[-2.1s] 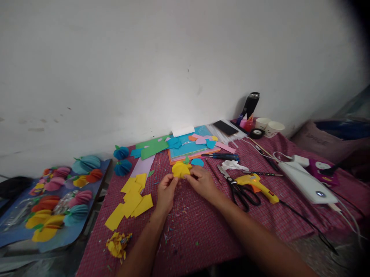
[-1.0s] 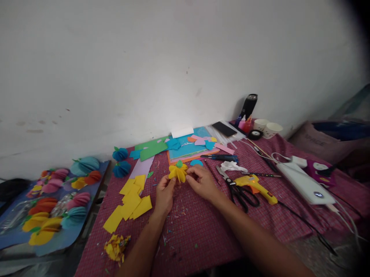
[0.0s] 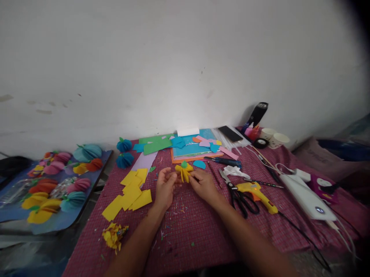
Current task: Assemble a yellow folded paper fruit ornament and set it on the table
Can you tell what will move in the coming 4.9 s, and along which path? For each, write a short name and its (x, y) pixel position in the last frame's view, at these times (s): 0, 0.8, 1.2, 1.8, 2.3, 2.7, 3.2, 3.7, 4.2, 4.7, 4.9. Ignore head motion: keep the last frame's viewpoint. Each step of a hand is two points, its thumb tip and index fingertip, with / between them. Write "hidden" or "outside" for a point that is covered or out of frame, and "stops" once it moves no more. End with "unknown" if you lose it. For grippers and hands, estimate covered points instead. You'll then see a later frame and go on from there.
yellow folded paper fruit ornament: (184, 171) (186, 170) (184, 170) (183, 172) (183, 173) (182, 173) (183, 177) (185, 179) (186, 180) (184, 179) (183, 178)
left hand: (176, 175)/(171, 170) (180, 180)/(179, 180) (184, 181)/(184, 175) (180, 179)/(181, 183) (182, 180)/(178, 186) (183, 181)/(180, 187) (186, 186)/(181, 191) (187, 189)/(180, 193) (178, 179)/(174, 185) (181, 182)/(178, 182) (182, 182)/(179, 182)
right hand: (191, 176)/(188, 181) (192, 175)/(191, 180) (190, 178)/(186, 181) (190, 176)/(189, 180) (193, 173)/(192, 178) (191, 175)/(191, 180) (189, 180)/(190, 181) (191, 182)/(189, 182) (191, 183)/(191, 187) (186, 184)/(189, 188) (186, 185)/(188, 188)

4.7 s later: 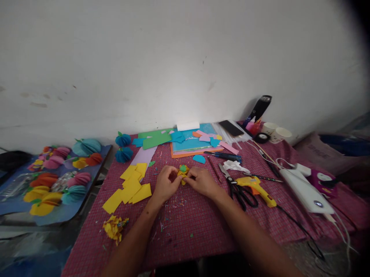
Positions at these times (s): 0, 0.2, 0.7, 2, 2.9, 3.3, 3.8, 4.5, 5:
yellow folded paper fruit ornament: (183, 173) (183, 172) (182, 173) (186, 174) (185, 184) (186, 183) (186, 185) (186, 188) (187, 183)
left hand: (180, 176)/(178, 176) (181, 177)/(178, 176) (180, 175)/(179, 176) (179, 176)/(180, 178) (173, 178)/(177, 168) (179, 179)/(180, 178) (181, 180)/(183, 171) (180, 182)/(184, 174) (178, 180)/(178, 184)
right hand: (185, 179)/(188, 182) (185, 179)/(187, 182) (181, 181)/(186, 183) (193, 173)/(189, 166) (191, 176)/(187, 173) (190, 176)/(186, 176) (188, 179)/(188, 176) (188, 179)/(189, 180) (193, 175)/(193, 177)

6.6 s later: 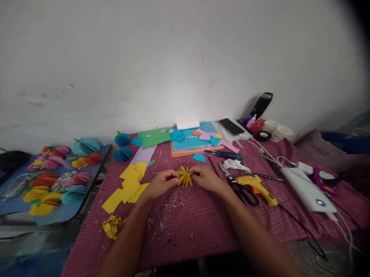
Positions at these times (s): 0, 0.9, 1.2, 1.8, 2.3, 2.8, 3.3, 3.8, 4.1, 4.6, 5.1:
yellow folded paper fruit ornament: (185, 177) (185, 177) (184, 177) (182, 171) (182, 173) (184, 174) (186, 173) (191, 169) (192, 169) (188, 168) (185, 176)
left hand: (179, 180)/(180, 180) (180, 179)/(179, 183) (179, 179)/(179, 183) (186, 180)/(184, 177) (181, 176)/(183, 179) (181, 176)/(184, 178) (184, 178)/(185, 179) (182, 175)/(184, 173) (181, 175)/(183, 174) (179, 174)/(180, 173) (174, 172)/(175, 165)
right hand: (194, 176)/(189, 179) (191, 179)/(188, 176) (191, 178)/(188, 179) (188, 174)/(186, 176) (187, 175)/(185, 177) (189, 174)/(188, 177) (191, 172)/(190, 173) (196, 165)/(196, 168) (197, 165)/(197, 167) (195, 166)/(194, 168) (193, 172)/(186, 172)

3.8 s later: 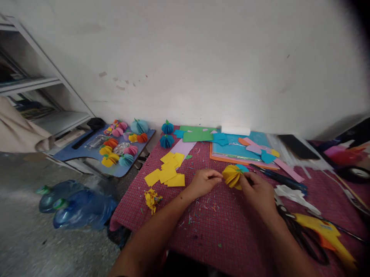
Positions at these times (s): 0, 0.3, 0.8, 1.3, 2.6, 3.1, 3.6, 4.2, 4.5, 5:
yellow folded paper fruit ornament: (232, 177) (233, 177) (230, 175) (225, 182) (225, 184) (224, 185) (225, 184) (222, 182) (223, 183) (224, 186)
left hand: (221, 180)/(224, 178) (220, 179)/(222, 179) (218, 177)/(219, 177) (214, 173)/(217, 167) (215, 184)/(226, 174) (218, 191)/(231, 175) (214, 185)/(226, 170) (217, 179)/(219, 177) (218, 180)/(222, 177) (218, 182)/(221, 181)
right hand: (241, 176)/(239, 178) (242, 176)/(240, 178) (241, 176)/(236, 177) (236, 181)/(228, 179) (233, 188)/(231, 192) (230, 190)/(229, 194) (237, 178)/(233, 174) (233, 182)/(230, 184) (233, 182)/(230, 185) (232, 192)/(230, 189)

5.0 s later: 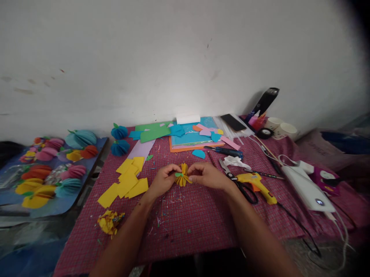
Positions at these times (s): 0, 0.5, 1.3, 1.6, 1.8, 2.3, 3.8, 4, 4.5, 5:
left hand: (179, 174)/(181, 172) (180, 174)/(182, 174) (179, 175)/(182, 173) (179, 175)/(182, 174) (179, 175)/(183, 174) (178, 175)/(183, 173) (181, 182)/(183, 180) (181, 181)/(184, 181) (181, 179)/(183, 181) (179, 182)/(181, 183)

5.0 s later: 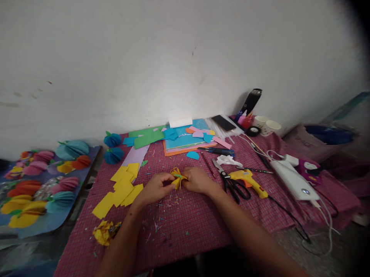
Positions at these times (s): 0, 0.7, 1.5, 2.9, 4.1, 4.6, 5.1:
right hand: (184, 181)/(183, 182) (186, 177)/(184, 178) (186, 174)/(182, 176) (186, 184)/(187, 184) (187, 172)/(180, 172) (191, 172)/(180, 174) (192, 175)/(186, 177)

